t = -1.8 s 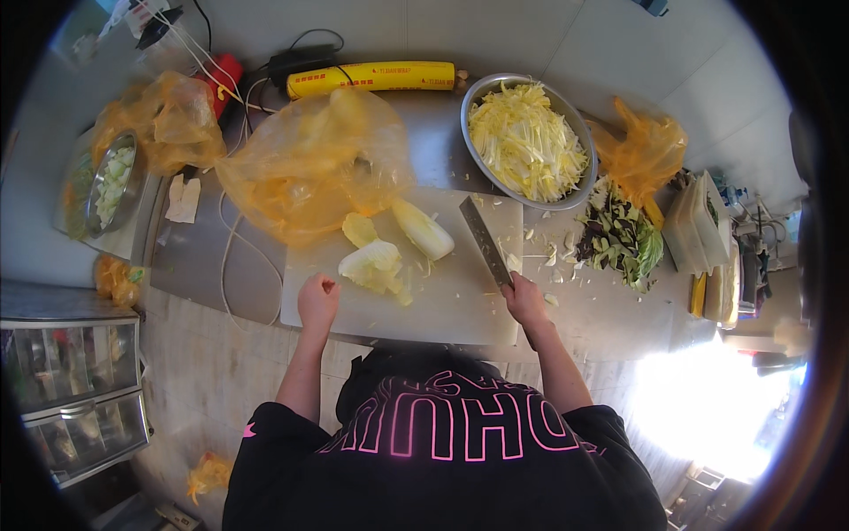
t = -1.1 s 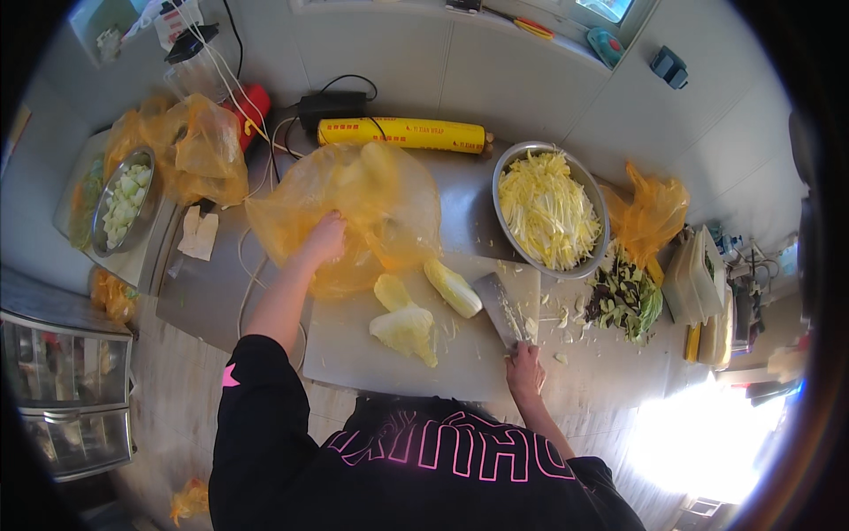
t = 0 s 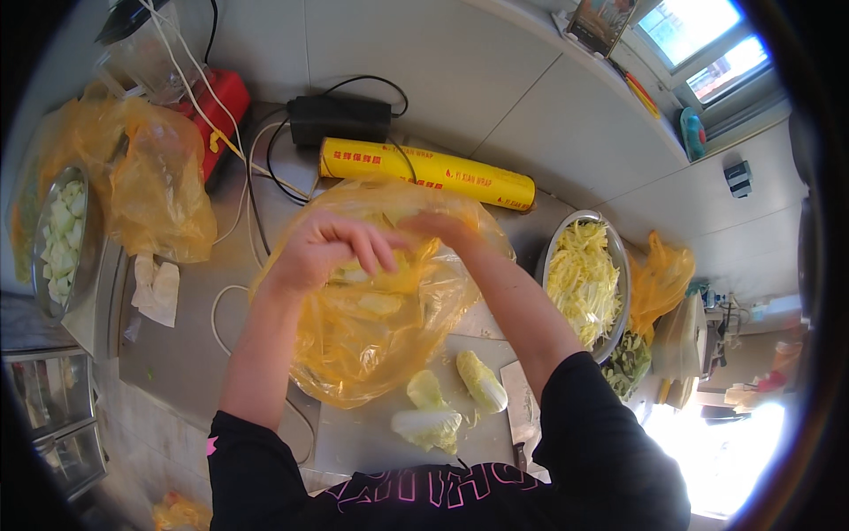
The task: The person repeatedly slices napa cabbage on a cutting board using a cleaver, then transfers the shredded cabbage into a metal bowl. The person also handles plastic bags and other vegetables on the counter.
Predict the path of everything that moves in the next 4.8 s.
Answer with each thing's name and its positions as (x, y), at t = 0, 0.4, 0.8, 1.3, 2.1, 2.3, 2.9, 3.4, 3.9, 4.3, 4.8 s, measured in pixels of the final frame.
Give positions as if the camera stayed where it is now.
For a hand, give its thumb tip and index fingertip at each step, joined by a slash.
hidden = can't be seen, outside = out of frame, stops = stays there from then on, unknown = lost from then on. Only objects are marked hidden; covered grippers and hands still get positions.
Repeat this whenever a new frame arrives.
large orange plastic bag: (378, 292) (388, 302) (368, 275) (371, 256) (371, 256) (351, 263) (354, 256) (339, 249) (346, 254) (351, 248) (354, 252)
leafy baby napa cabbage head: hidden (418, 287) (364, 252) (340, 276) (391, 384) stops
bunch of napa cabbage leaves: hidden hidden hidden hidden (340, 259) (340, 259) (312, 258) (291, 258) hidden hidden hidden
left hand: (362, 257)/(378, 268) (388, 254)/(404, 216) (340, 266)/(346, 217) (344, 292)/(323, 258) (326, 306)/(322, 291) (351, 257)/(349, 252) (351, 210)/(354, 211) (317, 202)/(322, 202) (337, 227)/(345, 219) (328, 226)/(337, 218) (336, 217)/(342, 207)
right hand: (403, 228)/(407, 211) (413, 259)/(390, 232) (426, 209)/(421, 181) (364, 296)/(346, 258) (394, 401)/(375, 397) (395, 310)/(382, 300) (406, 215)/(402, 200) (391, 205)/(396, 182) (399, 228)/(395, 205) (426, 204)/(420, 190) (402, 226)/(397, 217)

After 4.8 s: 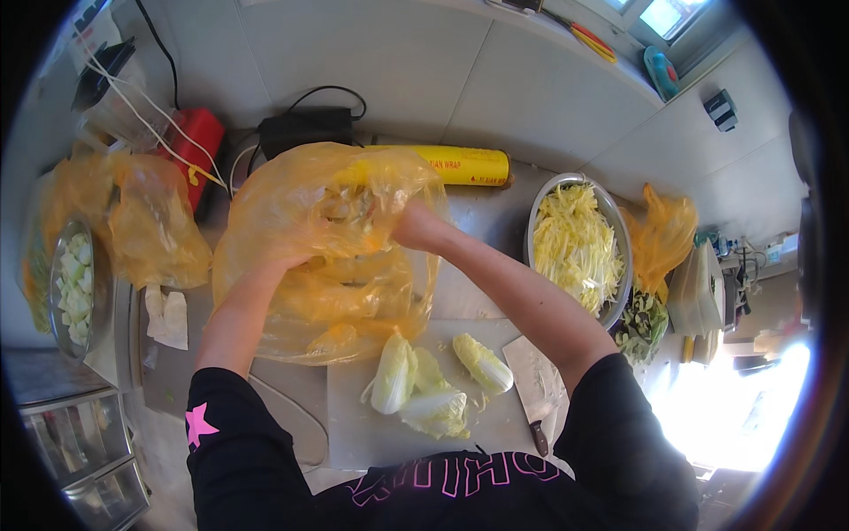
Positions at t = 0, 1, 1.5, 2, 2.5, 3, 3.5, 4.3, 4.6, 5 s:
large orange plastic bag: (329, 252) (311, 256) (321, 246) (320, 254) (315, 264) (302, 264) (301, 268) (280, 306) (301, 325) (301, 325)
bunch of napa cabbage leaves: hidden (266, 188) (301, 237) (303, 240) (314, 260) (333, 292) (370, 348) outside (512, 471) (493, 453)
left hand: (317, 223)/(323, 213) (263, 212)/(266, 187) (304, 221)/(305, 212) (283, 250)/(287, 232) (277, 242)/(276, 233) (270, 238)/(269, 232) (309, 287)/(308, 250) (435, 369)/(449, 344) (450, 409)/(444, 395) (429, 423)/(407, 409)
right hand: (375, 221)/(370, 213) (341, 210)/(340, 193) (324, 175)/(324, 161) (331, 171)/(330, 160) (328, 177)/(324, 167) (314, 231)/(310, 218) (411, 337)/(398, 325) (495, 419)/(490, 414) (489, 404)/(485, 395) (481, 440)/(485, 424)

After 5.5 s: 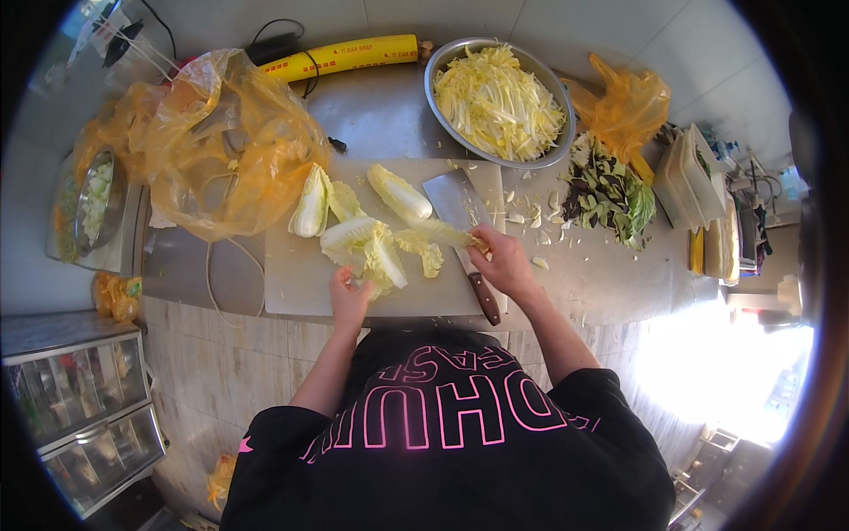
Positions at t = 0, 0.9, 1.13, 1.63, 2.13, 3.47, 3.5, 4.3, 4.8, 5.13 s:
bunch of napa cabbage leaves: (382, 262) (385, 263) (378, 267) (364, 238) (285, 285) (302, 270) (303, 270) (306, 289) (309, 297) (308, 301)
broad napa cabbage leaf: (346, 240) (359, 229) (359, 221) hidden hidden hidden hidden hidden hidden hidden
left hand: (366, 281)/(349, 267) (351, 244)/(361, 216) (348, 236)/(348, 208) (334, 240)/(345, 230) (284, 284)/(285, 274) (300, 272)/(300, 264) (301, 271)/(302, 263) (307, 290)/(312, 281) (307, 297)/(312, 291) (307, 301)/(308, 296)
right hand: (469, 250)/(469, 240) (401, 256)/(414, 238) (388, 268)/(405, 245) (377, 235)/(376, 233) (355, 251)/(355, 247) (371, 215)/(377, 202) (373, 214)/(379, 200) (434, 253)/(422, 243) (408, 251)/(400, 244) (373, 291)/(360, 262)

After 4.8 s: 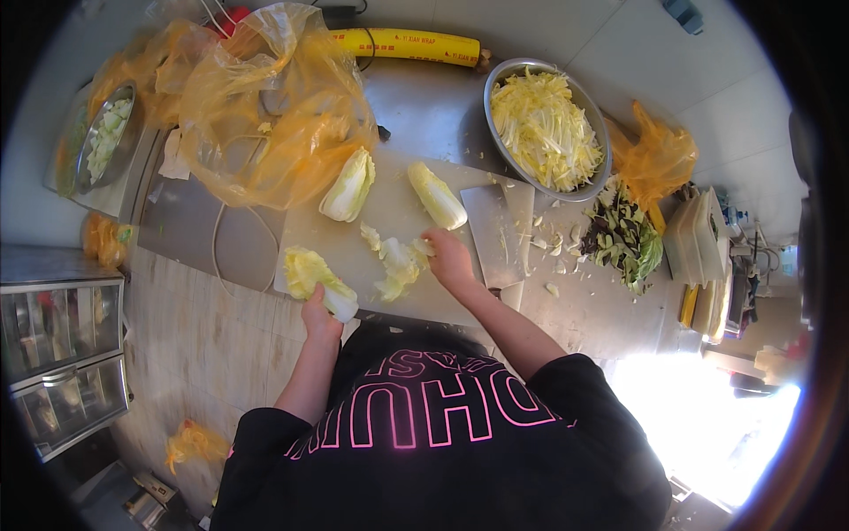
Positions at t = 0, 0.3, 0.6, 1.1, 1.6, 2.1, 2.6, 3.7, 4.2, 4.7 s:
cleaver with wooden handle: (494, 238) (494, 238) (494, 238) (494, 238) (494, 238) (494, 238) (494, 238) (438, 242) (414, 236) (414, 251)
bunch of napa cabbage leaves: (318, 281) (315, 284) (317, 284) (326, 272) (391, 238) (389, 235) (388, 243) (399, 250) (398, 246) (405, 260)
left hand: (317, 281)/(321, 275) (316, 285)/(315, 279) (316, 283)/(317, 278) (327, 272)/(325, 267) (395, 266)/(390, 258) (405, 271)/(419, 240) (401, 276)/(410, 258) (400, 308)/(420, 276) (411, 284)/(419, 273) (418, 297)/(424, 288)
right hand: (430, 254)/(423, 245) (386, 287)/(380, 256) (406, 253)/(396, 239) (376, 242)/(368, 230) (406, 254)/(407, 231) (410, 252)/(411, 222) (416, 269)/(409, 249) (479, 291)/(481, 281) (456, 278)/(456, 269) (462, 295)/(459, 285)

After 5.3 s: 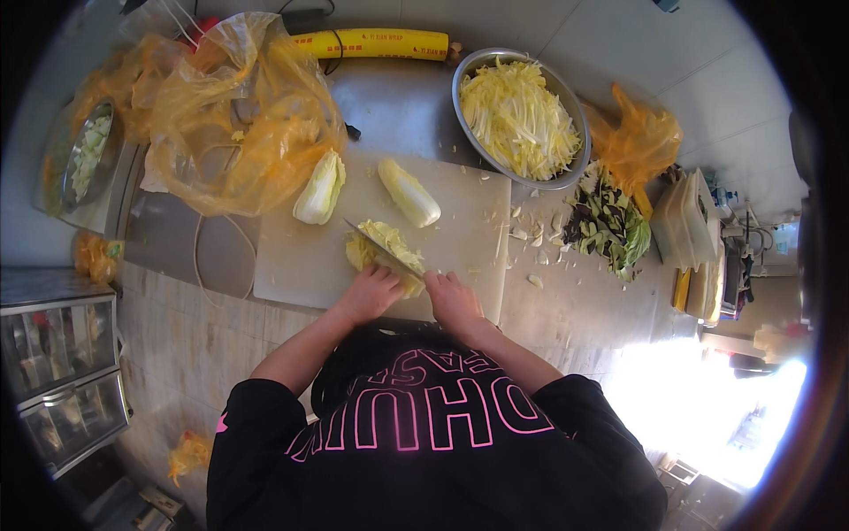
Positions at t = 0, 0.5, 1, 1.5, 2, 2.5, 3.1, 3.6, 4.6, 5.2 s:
cleaver with wooden handle: (389, 252) (383, 258) (377, 268) (361, 267) (363, 271) (367, 274) (388, 257) (421, 253) (404, 248) (427, 249)
bunch of napa cabbage leaves: (383, 255) (385, 254) (384, 254) (380, 253) (379, 255) (378, 258) (370, 267) (384, 247) stops
left hand: (395, 296)/(399, 289) (395, 299)/(394, 293) (387, 302)/(390, 296) (385, 304)/(389, 296) (384, 308)/(387, 301) (383, 310)/(385, 303) (399, 310)/(364, 286) (398, 296)/(370, 238) (383, 268)/(357, 257) (334, 280)/(309, 260)
right hand: (435, 296)/(431, 285) (432, 303)/(429, 291) (431, 316)/(426, 295) (419, 305)/(413, 291) (421, 307)/(415, 293) (425, 308)/(419, 298) (440, 291)/(441, 282) (458, 292)/(460, 283) (435, 254)/(427, 248) (464, 286)/(459, 275)

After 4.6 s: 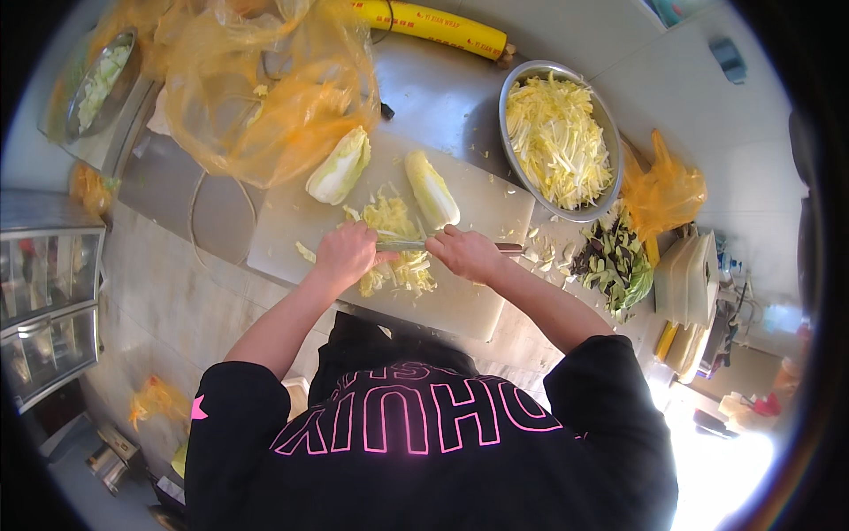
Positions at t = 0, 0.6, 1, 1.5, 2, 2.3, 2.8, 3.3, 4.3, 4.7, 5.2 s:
cleaver with wooden handle: (414, 246) (437, 252) (423, 236) (441, 242) (421, 242) (518, 193) (600, 218) (535, 290) (486, 306) (481, 275) (595, 308)
bunch of napa cabbage leaves: (394, 246) (394, 246) (401, 245) (399, 241) (394, 240) (503, 174) (566, 140) hidden hidden hidden hidden
left hand: (387, 260)/(362, 244) (332, 261)/(310, 236) (410, 293)/(392, 229) (413, 265)/(396, 214) (414, 234)/(394, 206) (522, 191)/(517, 150) (453, 170)/(454, 145) (405, 282)/(387, 232) (426, 288)/(416, 251) (504, 277)/(500, 235) (427, 206)/(459, 180)
right hand: (443, 256)/(436, 248) (467, 296)/(463, 284) (444, 295)/(444, 284) (463, 280)/(469, 266) (437, 276)/(439, 259) (520, 252)/(525, 235) (586, 266)/(590, 265) (530, 326)/(533, 327) (484, 343)/(490, 336) (478, 324)/(485, 323) (570, 342)/(571, 339)

